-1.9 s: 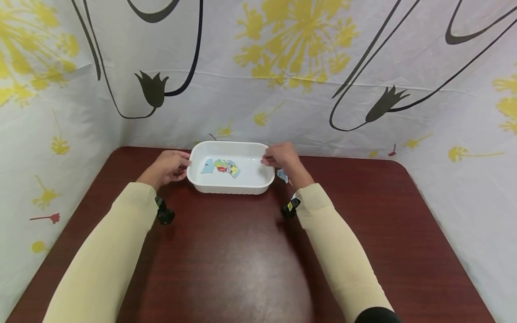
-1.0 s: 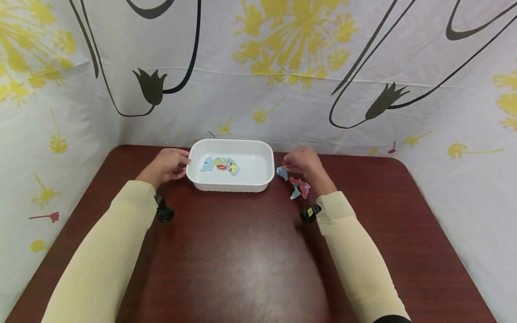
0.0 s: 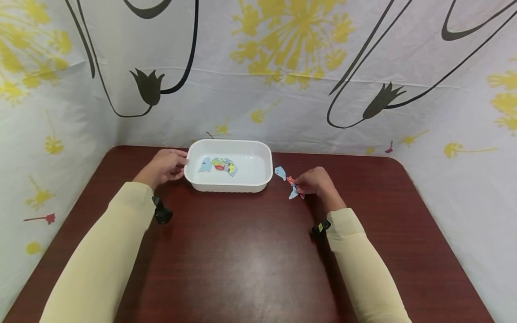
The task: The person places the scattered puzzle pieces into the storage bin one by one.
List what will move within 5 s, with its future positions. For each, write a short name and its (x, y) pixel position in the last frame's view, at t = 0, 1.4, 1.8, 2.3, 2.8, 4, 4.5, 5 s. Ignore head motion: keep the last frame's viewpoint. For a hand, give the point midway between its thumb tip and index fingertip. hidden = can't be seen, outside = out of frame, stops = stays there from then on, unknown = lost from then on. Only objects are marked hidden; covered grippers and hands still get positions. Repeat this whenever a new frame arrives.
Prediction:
small red patterned puzzle piece: (292, 181) (290, 180) (292, 174) (291, 157) (278, 150) (243, 155) (239, 160) (238, 161)
right hand: (301, 181) (300, 185) (302, 172) (302, 153) (289, 145) (253, 152) (250, 157) (255, 158)

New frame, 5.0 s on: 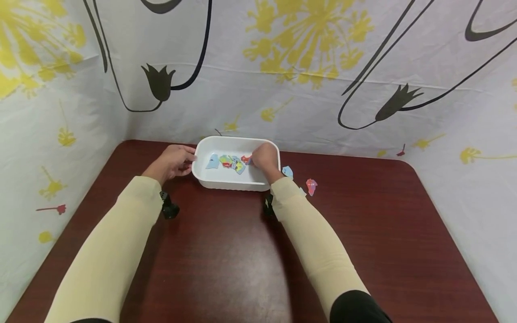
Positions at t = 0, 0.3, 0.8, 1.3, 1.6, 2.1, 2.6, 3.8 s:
larger light blue puzzle piece: (288, 171) (288, 171) (288, 171) (288, 171) (288, 171) (288, 171) (287, 171) (300, 162)
right hand: (263, 157) (263, 155) (272, 142) (293, 146) (296, 155) (295, 168) (293, 175) (307, 156)

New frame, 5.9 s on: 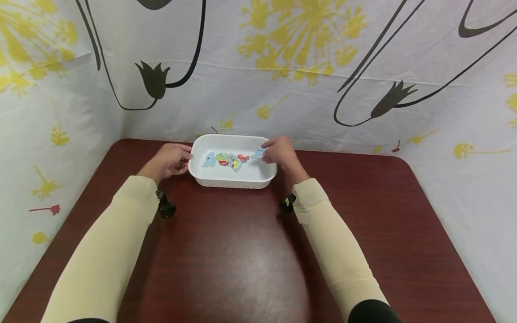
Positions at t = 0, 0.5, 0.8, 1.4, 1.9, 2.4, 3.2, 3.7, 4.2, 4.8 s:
larger light blue puzzle piece: (258, 153) (251, 162) stops
right hand: (267, 152) (266, 163) (263, 158) (264, 155) (276, 144) (290, 150) (313, 169) (313, 180) (312, 186) (312, 177)

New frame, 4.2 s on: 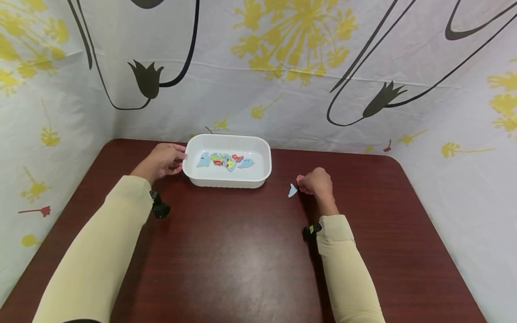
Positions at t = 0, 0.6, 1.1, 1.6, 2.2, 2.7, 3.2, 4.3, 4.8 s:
pink-red puzzle piece: (300, 179) (297, 178) (299, 165) (289, 145) (259, 144) (239, 154) (222, 164) (205, 171) (206, 172)
right hand: (306, 185) (306, 176) (308, 161) (297, 140) (267, 139) (248, 149) (230, 161) (215, 165) (224, 155)

